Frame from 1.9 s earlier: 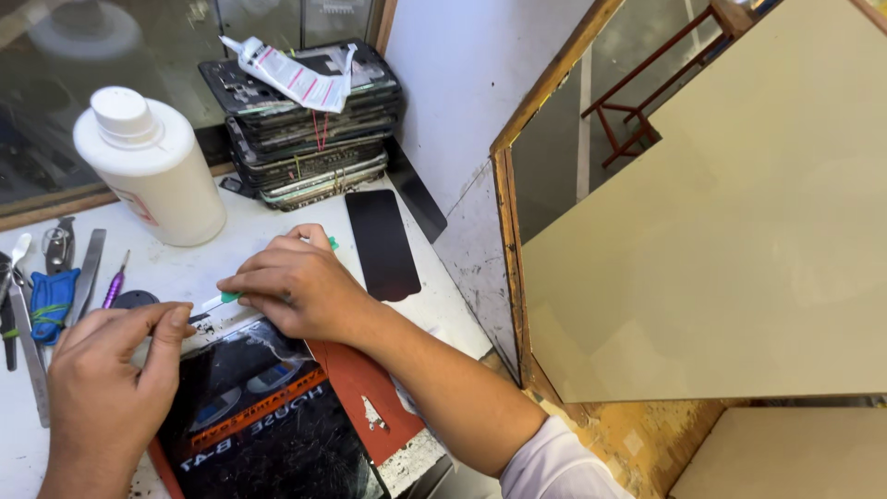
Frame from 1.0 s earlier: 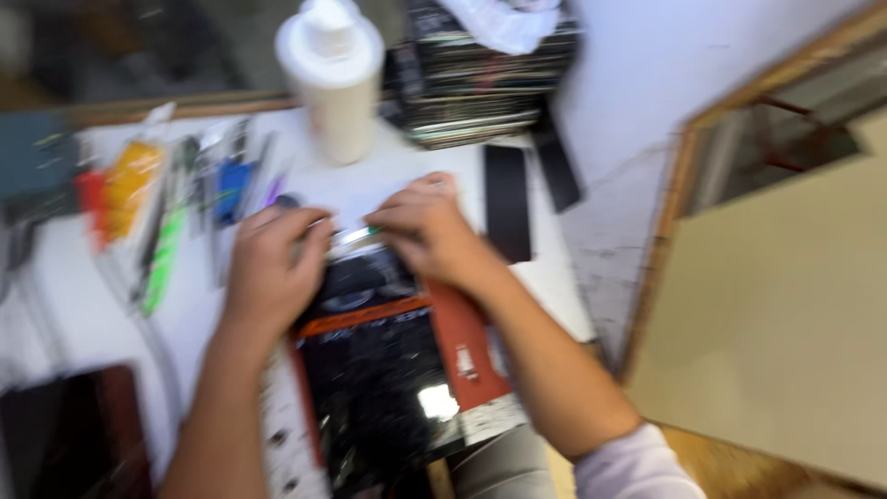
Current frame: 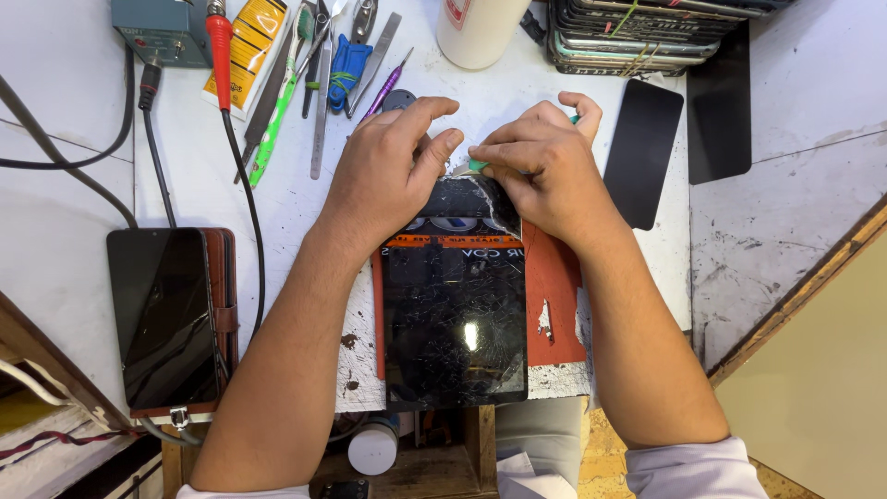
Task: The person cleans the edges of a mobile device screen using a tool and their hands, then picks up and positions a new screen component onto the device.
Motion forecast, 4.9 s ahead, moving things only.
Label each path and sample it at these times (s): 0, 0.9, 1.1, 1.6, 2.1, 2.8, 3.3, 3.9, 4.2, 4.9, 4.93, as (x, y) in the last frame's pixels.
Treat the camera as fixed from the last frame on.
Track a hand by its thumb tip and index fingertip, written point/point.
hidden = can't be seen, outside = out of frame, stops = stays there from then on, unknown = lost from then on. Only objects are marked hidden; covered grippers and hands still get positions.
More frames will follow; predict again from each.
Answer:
left hand: (459, 133)/(454, 110) (461, 134)/(455, 107) (459, 133)/(456, 107) (458, 133)/(454, 109) (458, 135)/(455, 109) (456, 133)/(451, 112) (452, 136)/(449, 108) (460, 176)/(454, 125) (449, 146)/(447, 120) (453, 165)/(460, 111) (452, 165)/(460, 112)

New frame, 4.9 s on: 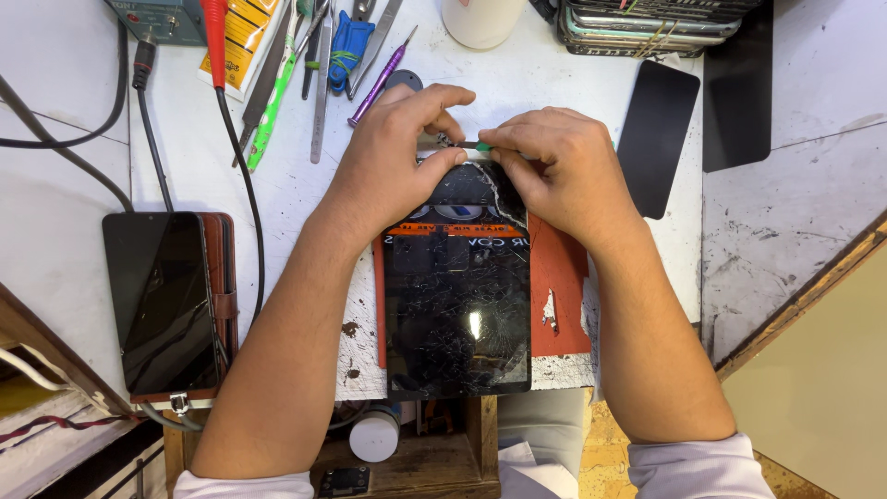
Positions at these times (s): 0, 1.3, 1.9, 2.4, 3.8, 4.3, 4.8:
left hand: (461, 151)/(471, 95) (454, 130)/(455, 126) (453, 147)/(457, 128) (448, 126)/(457, 107) stops
right hand: (500, 153)/(485, 136) (500, 167)/(483, 155) (507, 162)/(489, 148) (500, 168)/(483, 154) (496, 167)/(481, 155) (492, 168)/(478, 158) (494, 169)/(480, 164)

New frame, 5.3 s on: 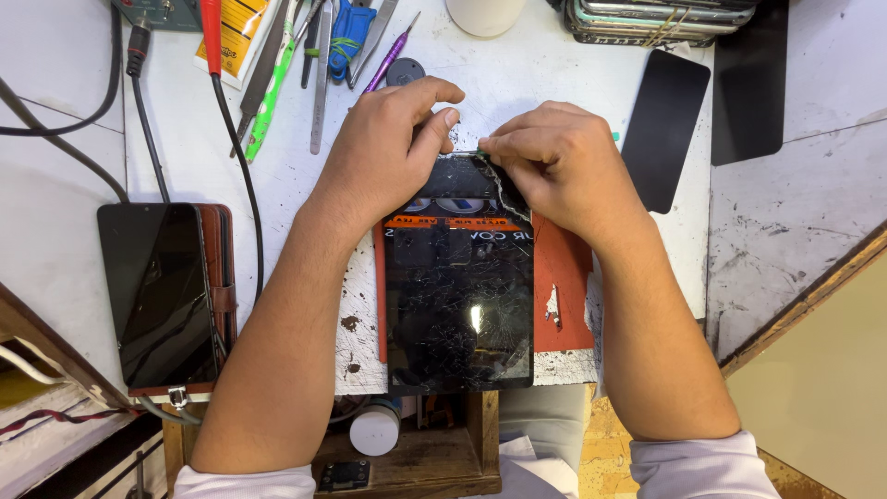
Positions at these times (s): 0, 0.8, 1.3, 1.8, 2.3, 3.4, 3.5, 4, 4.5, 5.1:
green-handled blade knife: (482, 151) (486, 149) (487, 149) (484, 157) (483, 150) (490, 137) (495, 133) (490, 156) stops
left hand: (450, 114)/(456, 99) (451, 113)/(457, 100) (452, 113)/(458, 99) (452, 115)/(456, 101) (453, 116)/(457, 103) (447, 134)/(458, 103) (452, 130)/(466, 101) (464, 119)/(460, 99) stops
right hand: (500, 157)/(485, 147) (493, 164)/(486, 156) (491, 161)/(485, 156) (499, 163)/(482, 153) (496, 167)/(482, 154) (506, 151)/(495, 130) (509, 144)/(497, 126) (506, 159)/(493, 149) stops

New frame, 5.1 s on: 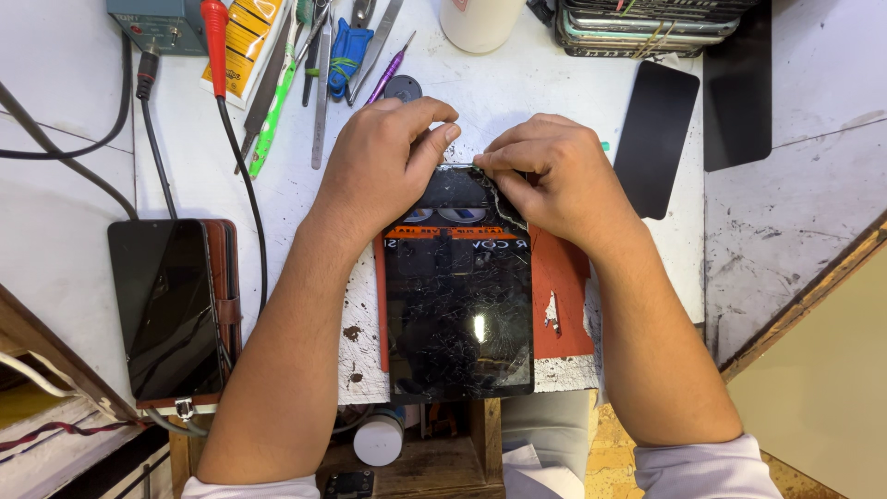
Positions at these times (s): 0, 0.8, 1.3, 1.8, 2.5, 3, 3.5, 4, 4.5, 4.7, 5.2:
right hand: (492, 172)/(479, 164) (493, 172)/(478, 161) (488, 174)/(476, 165) (490, 175)/(475, 164) (489, 175)/(476, 163) (492, 174)/(479, 165) (491, 177)/(478, 168) (494, 175)/(480, 166) (489, 172)/(477, 162) (495, 165)/(482, 146) (501, 164)/(473, 148)

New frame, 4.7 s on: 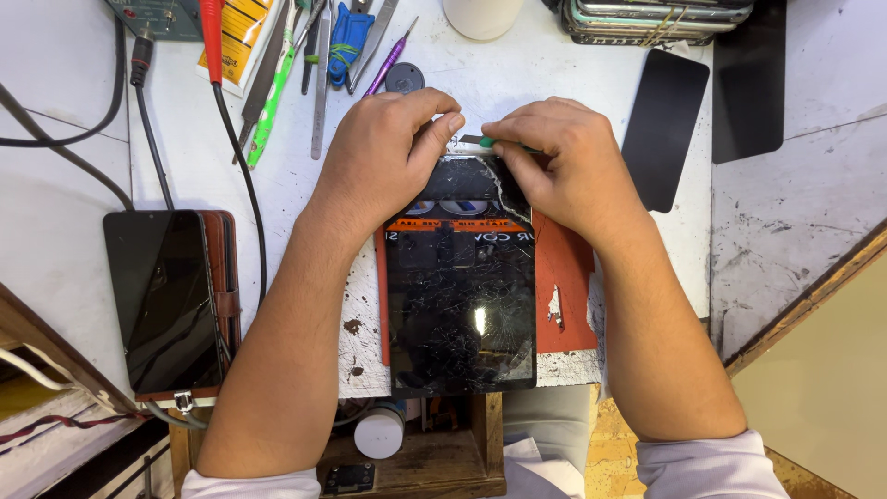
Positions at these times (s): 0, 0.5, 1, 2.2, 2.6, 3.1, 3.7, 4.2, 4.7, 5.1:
left hand: (457, 120)/(451, 116) (458, 121)/(452, 119) (459, 121)/(453, 117) (459, 122)/(453, 120) (458, 122)/(452, 118) (459, 121)/(453, 119) (458, 121)/(451, 117) (459, 122)/(453, 120) (458, 121)/(452, 117) (459, 139)/(452, 139)
right hand: (500, 151)/(487, 130) (507, 150)/(478, 133) (507, 150)/(477, 141) (506, 150)/(477, 142) (507, 150)/(479, 143) (508, 150)/(475, 144) (508, 155)/(475, 148) (504, 155)/(480, 132) (515, 161)/(479, 149) (509, 163)/(478, 152)

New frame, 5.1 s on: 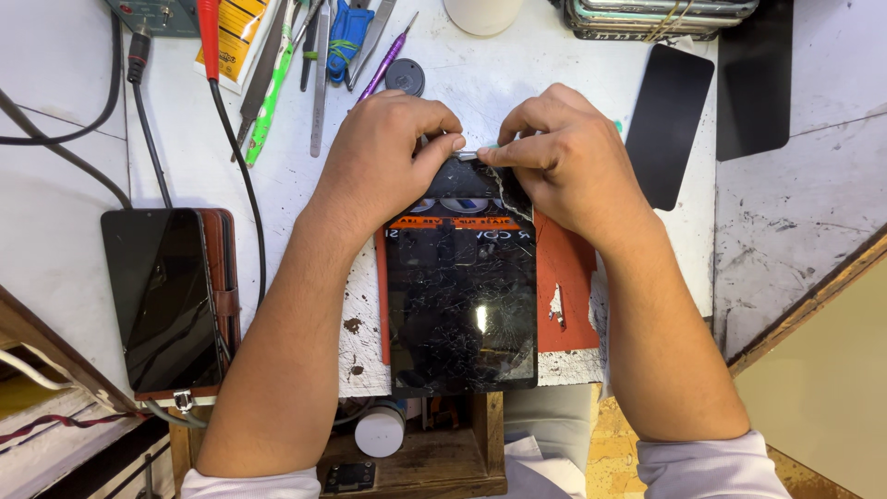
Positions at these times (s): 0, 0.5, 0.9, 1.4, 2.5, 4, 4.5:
left hand: (460, 139)/(453, 139) (461, 141)/(452, 141) (468, 162)/(460, 153) (466, 162)/(455, 156) (449, 126)/(447, 127) (448, 136)/(448, 131) (448, 133)/(444, 129)

